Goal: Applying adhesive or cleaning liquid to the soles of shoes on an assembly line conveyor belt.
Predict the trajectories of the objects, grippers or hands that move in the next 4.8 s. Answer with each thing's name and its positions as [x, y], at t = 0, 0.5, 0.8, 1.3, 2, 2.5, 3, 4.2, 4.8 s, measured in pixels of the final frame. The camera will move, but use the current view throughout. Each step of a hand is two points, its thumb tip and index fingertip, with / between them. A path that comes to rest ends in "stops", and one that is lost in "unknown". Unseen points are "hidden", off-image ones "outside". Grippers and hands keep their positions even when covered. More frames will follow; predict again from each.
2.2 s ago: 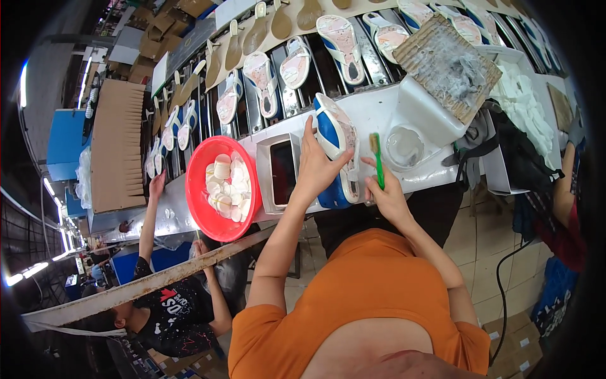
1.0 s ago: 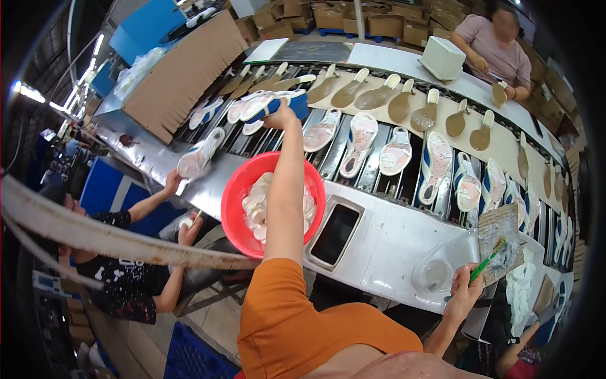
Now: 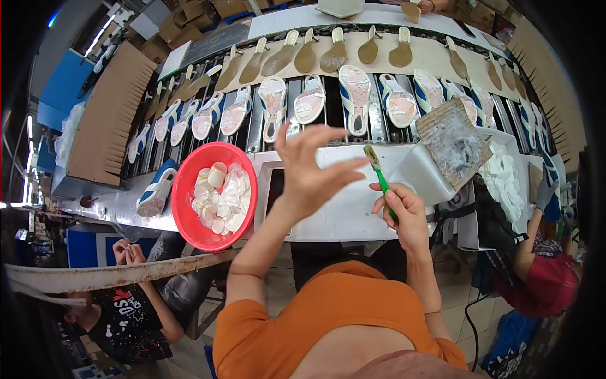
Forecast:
green toothbrush: [381, 177] [366, 189] [378, 183] [398, 174] [416, 177] [420, 192] [407, 185] [429, 194] [409, 209]
blue and white wedge sandal: [272, 108] [272, 108] [272, 108] [272, 108] [272, 108] [272, 108] [268, 97] [378, 182] [313, 209]
left hand: [356, 171]/[361, 158] [353, 182]/[350, 184] [327, 166]/[324, 167] [361, 176]/[350, 153] [357, 207]/[353, 207] [355, 184]/[341, 170] [261, 89]/[250, 90] [358, 204]/[343, 185] [345, 214]/[326, 186]
right hand: [388, 191]/[373, 187] [377, 206]/[361, 203] [387, 201]/[371, 198] [404, 195]/[393, 186] [404, 191]/[399, 188] [397, 208]/[398, 216] [385, 209]/[388, 210] [401, 201]/[404, 184] [418, 226]/[421, 219]

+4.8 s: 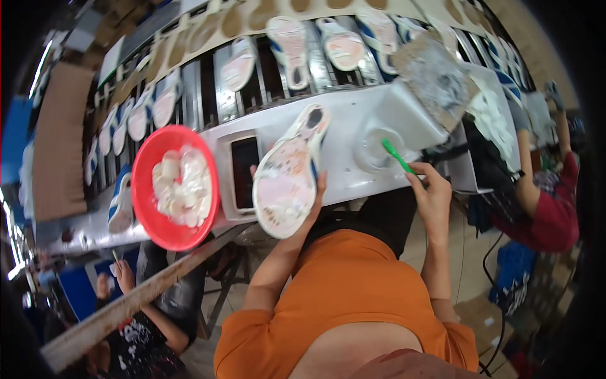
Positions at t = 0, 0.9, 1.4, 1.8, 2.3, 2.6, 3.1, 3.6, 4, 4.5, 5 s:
green toothbrush: [399, 158] [393, 158] [350, 154] [359, 135] [346, 163] [340, 189] [333, 207] [333, 200] [320, 245] [353, 187] [392, 157]
blue and white wedge sandal: [290, 173] [320, 186] [326, 187] [328, 186] [331, 187] [335, 184] [333, 183] [335, 178] [328, 174] [316, 147] [303, 138]
left hand: [327, 174]/[299, 146] [289, 191]/[307, 160] [306, 195]/[309, 164] [303, 195]/[309, 162] [324, 194]/[309, 165] [304, 177]/[317, 157] [334, 190]/[311, 164] [343, 178]/[308, 150] [353, 178]/[310, 132] [347, 167]/[333, 147] [280, 135]/[293, 121]
right hand: [411, 176]/[414, 168] [396, 172]/[392, 168] [364, 167]/[364, 163] [370, 150]/[374, 147] [364, 173]/[366, 172] [357, 199]/[357, 192] [358, 203]/[360, 196] [359, 211]/[359, 204] [355, 227]/[355, 221] [360, 209]/[359, 201] [406, 171]/[410, 167]

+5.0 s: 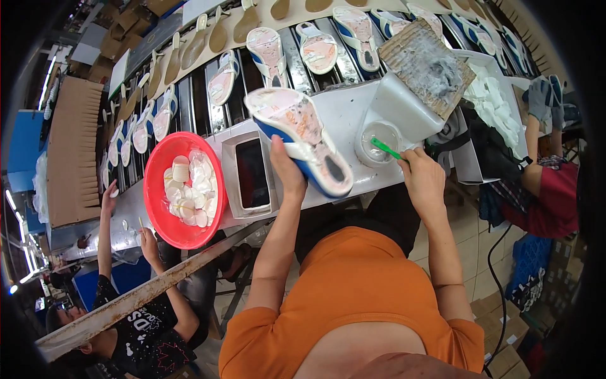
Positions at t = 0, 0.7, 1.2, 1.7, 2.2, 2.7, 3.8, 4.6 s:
green toothbrush: [388, 150] [365, 139] [361, 129] [352, 196] [339, 157] [345, 95] [348, 209] [509, 96]
blue and white wedge sandal: [299, 139] [340, 163] [339, 165] [326, 156] [328, 144] [342, 150] [301, 132] [308, 152]
left hand: [274, 137]/[287, 123] [314, 155]/[330, 139] [319, 163]/[330, 143] [297, 144]/[317, 134] [299, 132]/[315, 121] [308, 129]/[328, 139] [255, 113]/[293, 92] [300, 133]/[286, 127]
right hand: [403, 162]/[407, 158] [382, 145]/[381, 137] [378, 131]/[381, 123] [379, 185]/[381, 173] [373, 157]/[374, 151] [376, 106]/[379, 105] [373, 202]/[375, 194] [496, 104]/[497, 106]

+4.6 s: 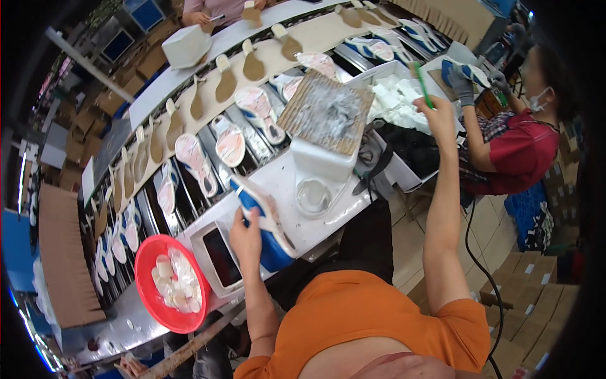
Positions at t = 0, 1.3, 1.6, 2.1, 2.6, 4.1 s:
green toothbrush: [423, 87] [439, 62] [449, 51] [334, 102] [282, 207] [317, 203]
blue and white wedge sandal: [263, 223] [259, 194] [259, 194] [254, 224] [265, 220] [122, 216]
small white cloth: hidden hidden [421, 80] [316, 172] [288, 254] [397, 165]
left hand: [252, 209]/[241, 206] [379, 80]/[378, 68] [433, 101]/[413, 86] [245, 196]/[227, 192] [245, 212]/[255, 202] [123, 203]/[116, 214]
right hand: [414, 103]/[417, 103] [423, 74]/[428, 76] [422, 64]/[429, 69] [311, 157]/[312, 147] [286, 237]/[288, 230] [336, 201]/[337, 197]

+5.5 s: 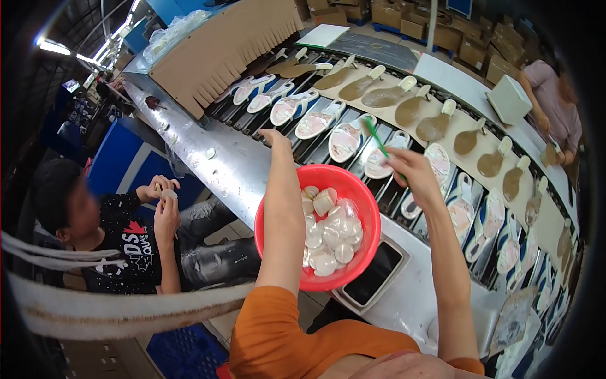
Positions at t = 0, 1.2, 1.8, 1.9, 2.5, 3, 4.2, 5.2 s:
green toothbrush: [381, 147] [314, 132] [290, 114] [289, 119] [368, 123] [362, 143] [481, 291] [444, 340]
blue and white wedge sandal: [434, 172] [434, 172] [434, 172] [434, 172] [434, 172] [434, 172] [427, 163] [416, 297]
left hand: [253, 131]/[267, 139] [270, 116]/[293, 139] [249, 118]/[271, 132] [249, 121]/[273, 134] [262, 64]/[297, 66] [302, 47]/[333, 67] [431, 187]/[416, 141] [427, 318]/[427, 295]
right hand: [387, 161]/[380, 154] [332, 134]/[324, 130] [302, 119]/[301, 118] [299, 119]/[295, 118] [382, 138]/[374, 131] [381, 158]/[372, 150] [473, 315]/[471, 308] [433, 360]/[434, 349]

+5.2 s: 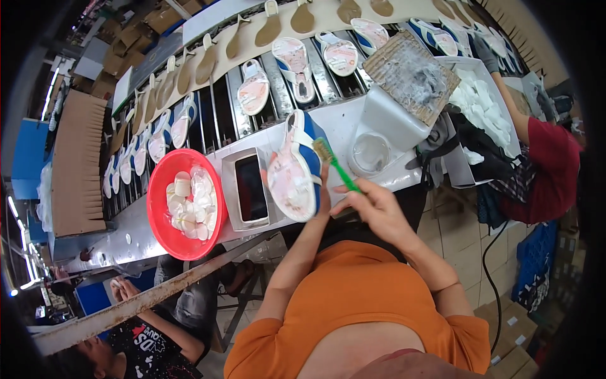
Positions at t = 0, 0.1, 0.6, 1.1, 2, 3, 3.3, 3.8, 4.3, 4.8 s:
green toothbrush: [339, 169] [365, 159] [385, 168] [348, 167] [333, 165] [313, 214] [310, 211] [303, 192] [311, 187] [384, 161]
blue and white wedge sandal: [296, 167] [294, 159] [280, 174] [303, 190] [303, 192] [302, 190] [303, 187] [298, 179] [291, 163] [269, 147]
left hand: [327, 170]/[308, 156] [320, 161]/[298, 149] [309, 176]/[280, 163] [291, 192]/[297, 170] [316, 213]/[291, 183] [329, 200]/[286, 178] [338, 194]/[284, 169] [336, 185]/[284, 147] [327, 188]/[315, 165] [287, 160]/[272, 149]
right hand: [353, 193]/[345, 185] [383, 182]/[375, 170] [404, 180]/[403, 174] [366, 178]/[362, 171] [349, 170]/[349, 164] [338, 213]/[334, 204] [338, 207]/[332, 199] [335, 214]/[323, 203] [330, 204]/[325, 196] [395, 171]/[397, 166]

